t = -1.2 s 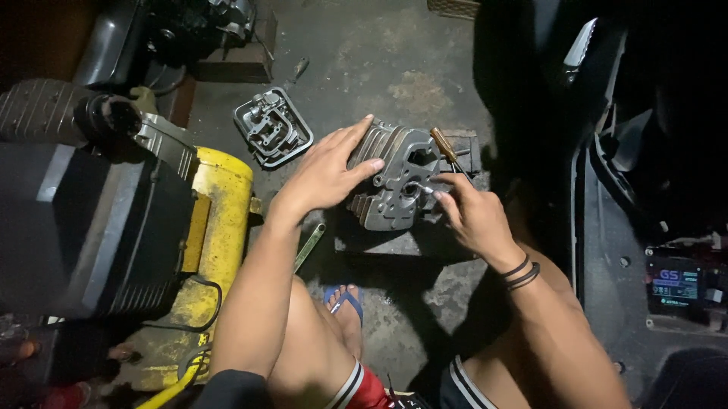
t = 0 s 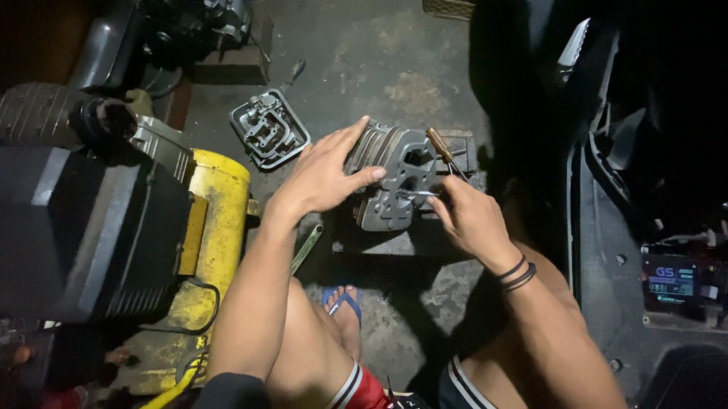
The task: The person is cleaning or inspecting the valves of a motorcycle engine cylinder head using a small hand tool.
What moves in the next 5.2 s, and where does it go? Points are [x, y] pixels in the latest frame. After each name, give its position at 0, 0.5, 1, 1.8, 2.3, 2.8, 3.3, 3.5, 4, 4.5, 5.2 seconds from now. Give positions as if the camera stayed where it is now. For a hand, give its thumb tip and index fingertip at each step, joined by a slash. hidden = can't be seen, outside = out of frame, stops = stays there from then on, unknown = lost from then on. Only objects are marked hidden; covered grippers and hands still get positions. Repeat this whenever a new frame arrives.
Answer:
small thin metal tool: [419, 193] [420, 195] [436, 194] [417, 194] [416, 192] hidden hidden hidden hidden hidden hidden
right hand: [434, 201]/[442, 196] [430, 205]/[436, 193] [457, 195]/[461, 206] [428, 202]/[437, 206] [423, 200]/[428, 205] [416, 198]/[425, 207] [418, 199]/[413, 188] [418, 194]/[415, 184] [418, 193]/[417, 188] [413, 194]/[416, 190] [404, 192]/[416, 189]

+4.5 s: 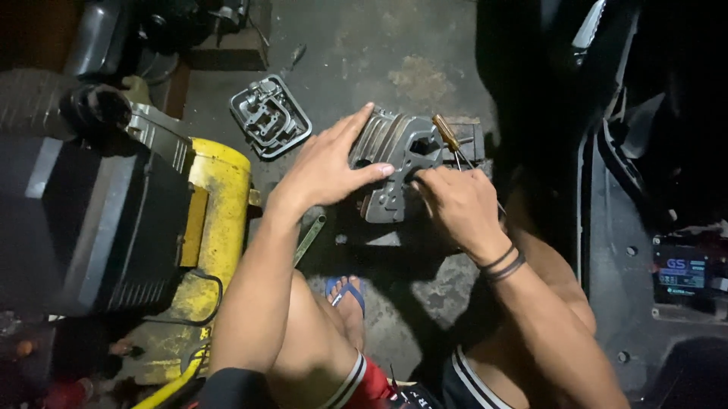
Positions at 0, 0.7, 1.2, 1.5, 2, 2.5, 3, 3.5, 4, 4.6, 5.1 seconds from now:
right hand: [418, 187]/[421, 182] [408, 184]/[420, 181] [432, 192]/[421, 180] [415, 186]/[419, 182] [426, 175]/[440, 168] [426, 184]/[424, 176] [419, 185]/[424, 181] [419, 181]/[423, 183] [422, 175]/[427, 180] [418, 176]/[418, 183] [423, 178]/[427, 181]

